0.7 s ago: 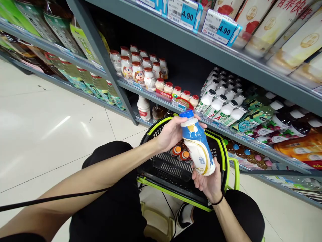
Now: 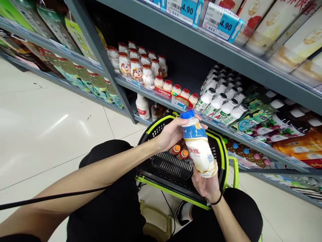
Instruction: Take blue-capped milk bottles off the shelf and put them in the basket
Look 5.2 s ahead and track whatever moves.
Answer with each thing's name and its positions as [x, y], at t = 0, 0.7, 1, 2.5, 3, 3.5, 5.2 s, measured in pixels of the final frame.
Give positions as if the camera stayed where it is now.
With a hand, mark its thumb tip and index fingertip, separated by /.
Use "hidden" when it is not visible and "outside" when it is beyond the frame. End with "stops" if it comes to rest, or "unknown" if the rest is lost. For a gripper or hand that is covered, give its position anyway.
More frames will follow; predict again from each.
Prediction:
blue-capped milk bottle: [198, 145] [190, 145] [188, 143] hidden hidden [177, 154] [177, 154]
blue-capped milk bottle: [299, 40] [299, 40] [299, 40] [299, 40] [299, 40] [299, 40] [235, 117]
left hand: [190, 120]/[200, 121] [184, 110]/[198, 120] [183, 109]/[197, 120] unknown
right hand: [212, 157]/[197, 179] [204, 168]/[197, 158] [192, 169]/[200, 156] [191, 180]/[193, 177] [189, 181]/[190, 176] [193, 180]/[191, 176] [204, 155]/[196, 156]

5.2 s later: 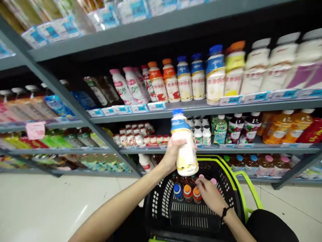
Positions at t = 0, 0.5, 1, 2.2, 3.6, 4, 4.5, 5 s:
blue-capped milk bottle: [184, 143] [175, 167] [185, 171] [177, 176] [178, 174] [178, 173] [180, 172] [176, 173]
left hand: [187, 140]/[191, 139] [181, 167]/[183, 164] [186, 171]/[188, 161] [163, 156]/[181, 154] [162, 154]/[178, 156] [163, 158]/[174, 154] [165, 155]/[176, 152] [159, 150]/[173, 150]
right hand: [198, 181]/[194, 186] [186, 179]/[187, 170] [184, 193]/[192, 181] [181, 203]/[189, 185] [185, 201]/[189, 187] [197, 180]/[184, 203] [202, 181]/[193, 220] [190, 190]/[187, 187]

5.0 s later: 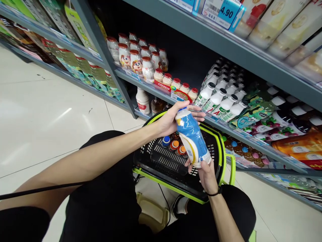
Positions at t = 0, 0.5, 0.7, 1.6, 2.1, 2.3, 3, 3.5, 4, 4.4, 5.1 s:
blue-capped milk bottle: [193, 137] [194, 136] [194, 136] [196, 142] [177, 154] [171, 154] [157, 147] [158, 145] stops
left hand: [188, 100]/[201, 110] [187, 98]/[199, 109] [186, 99]/[199, 110] [202, 135]/[202, 129] [187, 159]/[181, 152] [178, 159]/[174, 152] [161, 148]/[161, 143] [158, 145]/[159, 140] [190, 135]/[185, 132] outside unknown
right hand: [201, 160]/[193, 153] [194, 159]/[213, 152] [197, 158]/[214, 152] [205, 153]/[187, 165] [189, 163]/[194, 164] [181, 171]/[186, 169] [185, 169]/[188, 167] [182, 169]/[185, 167] [182, 172]/[184, 167] stops

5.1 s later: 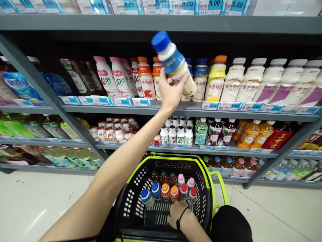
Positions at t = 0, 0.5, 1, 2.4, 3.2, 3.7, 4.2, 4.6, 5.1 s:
blue-capped milk bottle: [174, 65] [163, 161] [166, 176] [164, 175] [165, 176] [163, 176] [159, 179] stops
left hand: [188, 75]/[172, 62] [164, 157]/[163, 154] [158, 178]/[162, 167] [149, 167]/[155, 158] [151, 171]/[154, 162] [148, 164]/[154, 162] [140, 156]/[151, 160] stops
right hand: [168, 216]/[172, 211] [165, 194]/[163, 192] [161, 184]/[157, 184] [155, 193]/[158, 187] [157, 195]/[165, 178] [155, 195]/[159, 181] [150, 203]/[155, 187] [149, 207]/[155, 187] [150, 206]/[156, 186]

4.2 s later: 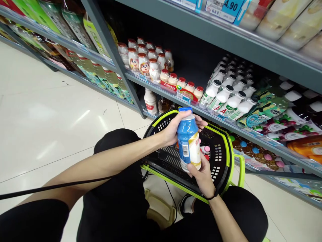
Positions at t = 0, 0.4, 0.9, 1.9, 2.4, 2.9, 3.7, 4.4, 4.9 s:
blue-capped milk bottle: [189, 140] [187, 140] [188, 140] [188, 140] [187, 141] [190, 134] [200, 138] [195, 136] [192, 138]
left hand: [192, 110]/[201, 121] [192, 113]/[201, 123] [193, 112]/[200, 123] [193, 112]/[200, 123] [191, 110]/[198, 121] [184, 102]/[194, 111] [187, 107]/[197, 109] [183, 100]/[197, 107] [184, 102]/[197, 108]

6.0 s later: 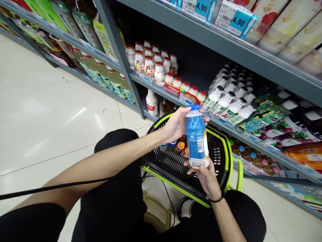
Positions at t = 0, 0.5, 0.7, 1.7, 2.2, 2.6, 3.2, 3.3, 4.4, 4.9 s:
blue-capped milk bottle: [197, 136] [206, 143] [203, 142] [170, 154] [168, 153] [171, 156] stops
blue-capped milk bottle: [283, 26] [283, 26] [283, 26] [283, 26] [283, 26] [283, 26] [283, 26] [283, 26] outside hidden
left hand: [191, 106]/[205, 111] [202, 123]/[210, 115] [204, 135]/[208, 122] [172, 155]/[172, 149] [168, 158]/[170, 150] [174, 157]/[175, 149] outside outside outside unknown
right hand: [199, 165]/[194, 153] [221, 157]/[202, 179] [218, 152]/[197, 166] [197, 176]/[198, 173] [194, 176]/[195, 172] [195, 179]/[195, 174] stops

